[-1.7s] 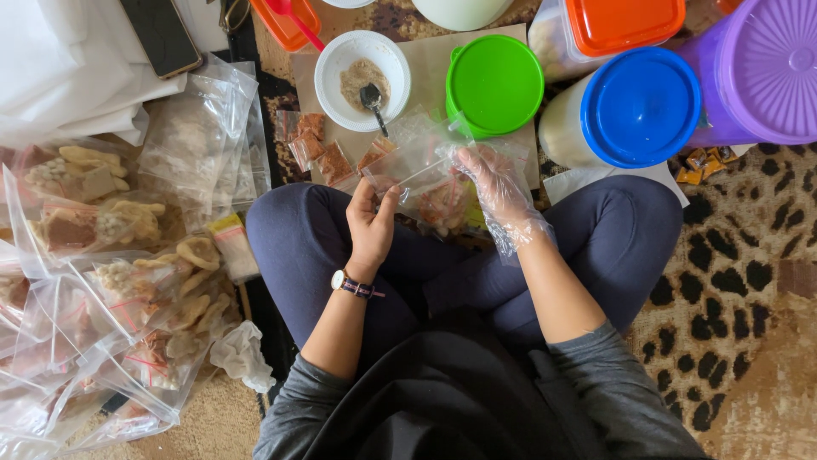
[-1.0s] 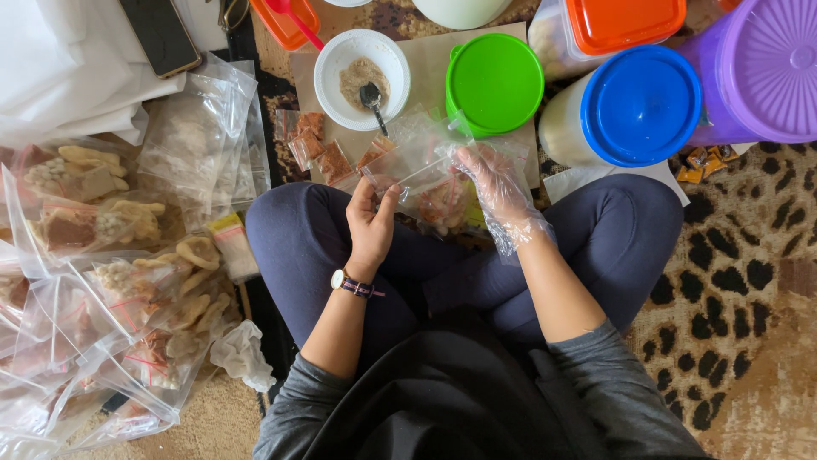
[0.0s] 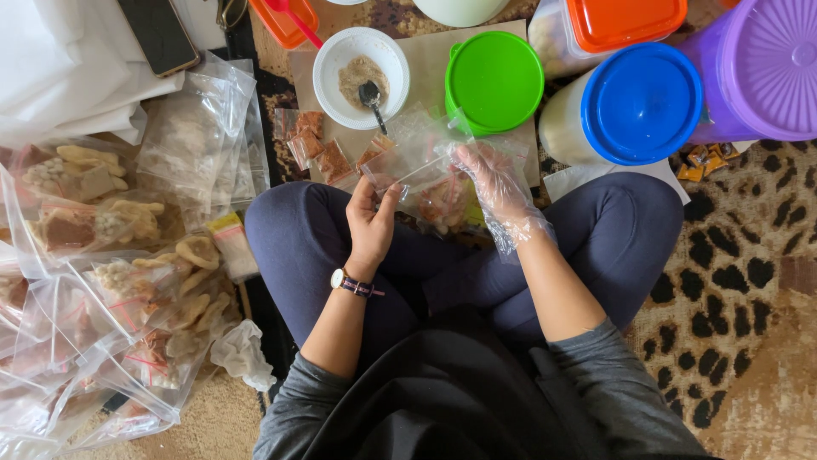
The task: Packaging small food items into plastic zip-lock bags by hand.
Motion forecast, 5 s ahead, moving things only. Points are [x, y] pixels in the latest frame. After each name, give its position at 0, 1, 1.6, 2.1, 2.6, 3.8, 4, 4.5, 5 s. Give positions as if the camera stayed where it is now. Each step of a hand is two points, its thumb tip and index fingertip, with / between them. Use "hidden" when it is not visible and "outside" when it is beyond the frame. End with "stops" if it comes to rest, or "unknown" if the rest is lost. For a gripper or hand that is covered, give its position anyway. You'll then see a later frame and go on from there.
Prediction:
right hand: [453, 149]/[448, 144] [449, 149]/[445, 148] [442, 147]/[442, 146] [446, 147]/[440, 143] [482, 139]/[462, 128] [444, 146]/[441, 145] [443, 147]/[439, 145] [468, 144]/[446, 140] [475, 139]/[448, 125]

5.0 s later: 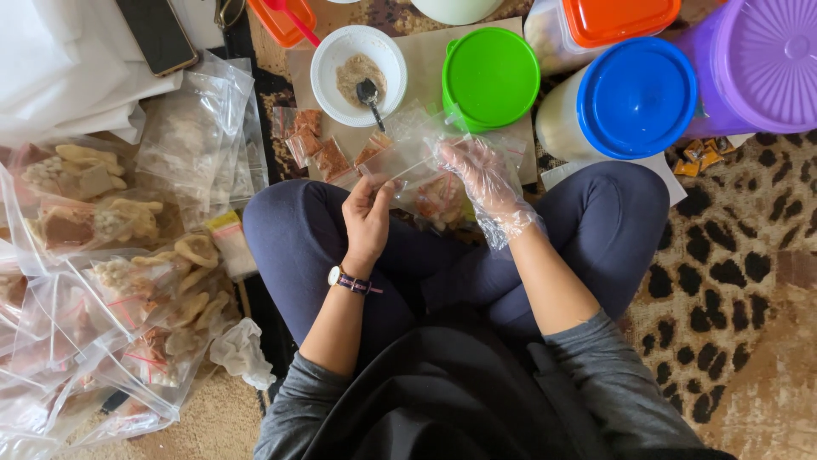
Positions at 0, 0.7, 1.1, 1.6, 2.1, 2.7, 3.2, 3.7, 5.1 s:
clear zip-lock bag of dried snacks and seasoning sachets: [423, 179] [430, 193] [433, 204] [428, 204] [439, 226] [428, 207] [423, 184] [419, 172] [393, 171]
left hand: [391, 183]/[398, 181] [407, 190]/[411, 189] [406, 195]/[412, 193] [412, 208]/[414, 205] [417, 214]/[411, 212] [420, 194]/[415, 191] [412, 173]/[413, 171] [409, 169]/[411, 170] [419, 185]/[403, 183]
right hand: [472, 140]/[445, 126] [450, 157]/[445, 166] [460, 170]/[448, 166] [464, 163]/[453, 145] [429, 232]/[435, 221] [418, 193]/[424, 193] [461, 133]/[438, 131] [416, 156]/[416, 162] [412, 228]/[409, 162]

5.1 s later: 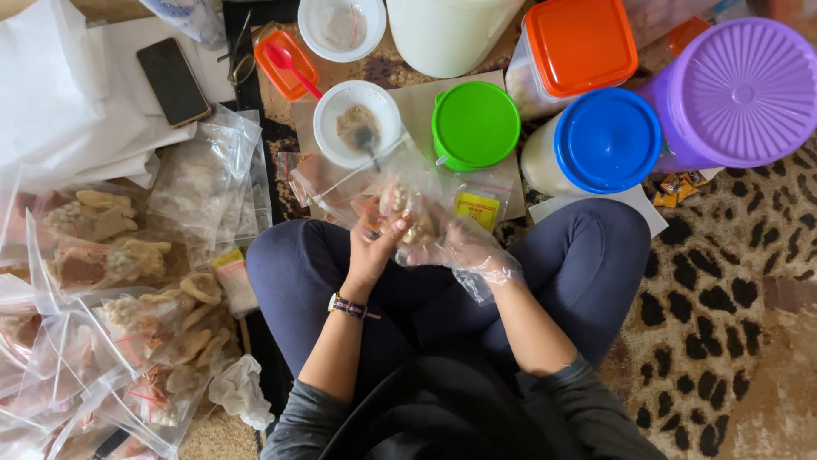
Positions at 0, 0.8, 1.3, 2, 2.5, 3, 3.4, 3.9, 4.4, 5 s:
clear zip-lock bag of dried snacks and seasoning sachets: [387, 202] [359, 192] [357, 190] [357, 190] [346, 188] stops
left hand: [411, 214]/[397, 213] [374, 207]/[378, 201] [381, 217]/[380, 204] [403, 239]/[392, 214] [391, 222]/[380, 207] stops
right hand: [405, 254]/[401, 193] [408, 258]/[401, 212] [403, 252]/[406, 217] [405, 236]/[414, 228] [407, 233]/[411, 210] [409, 228]/[413, 208] [403, 231]/[410, 219] stops

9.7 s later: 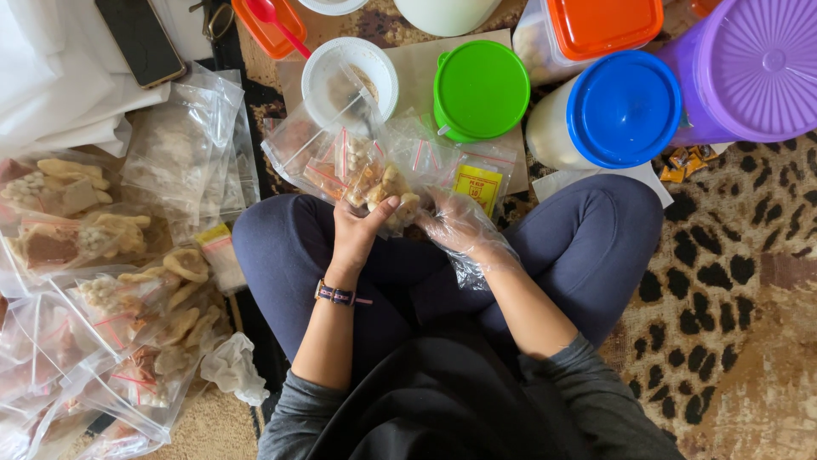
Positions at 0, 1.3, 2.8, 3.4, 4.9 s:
clear zip-lock bag of dried snacks and seasoning sachets: [345, 156] [346, 156] [346, 156] [346, 157] [427, 193]
left hand: [401, 199]/[385, 182] [400, 197]/[384, 180] [400, 196]/[380, 180] [400, 196]/[378, 179] [453, 246]/[432, 215]
right hand: [407, 209]/[415, 206] [407, 209]/[417, 204] [407, 211]/[418, 206] [405, 207]/[416, 205] [462, 181]/[468, 174]

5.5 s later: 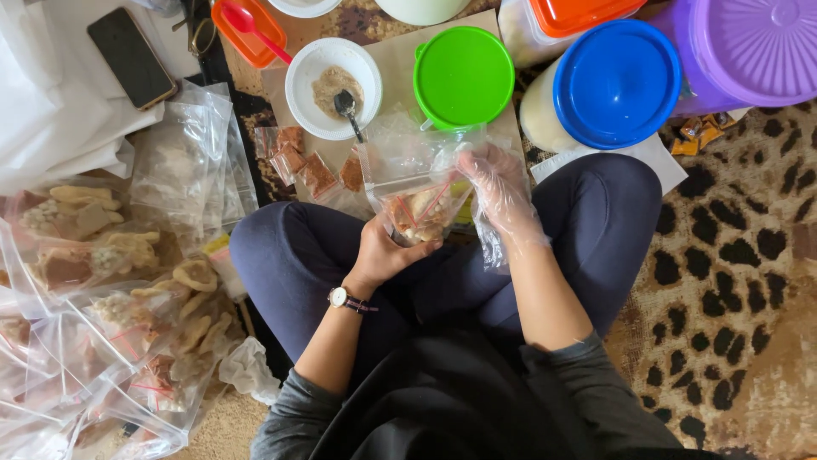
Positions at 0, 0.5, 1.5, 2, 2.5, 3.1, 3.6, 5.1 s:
clear zip-lock bag of dried snacks and seasoning sachets: [416, 192] [404, 182] [414, 189] [399, 181] stops
left hand: [441, 245]/[416, 210] [437, 234]/[411, 201] [441, 240]/[414, 207] [435, 233]/[406, 199] stops
right hand: [455, 154]/[460, 168] [418, 181]/[418, 174] [439, 163]/[440, 170] [403, 194]/[406, 177] [401, 196]/[407, 178] [399, 200]/[408, 181] [400, 196]/[408, 177] [400, 194]/[410, 173]

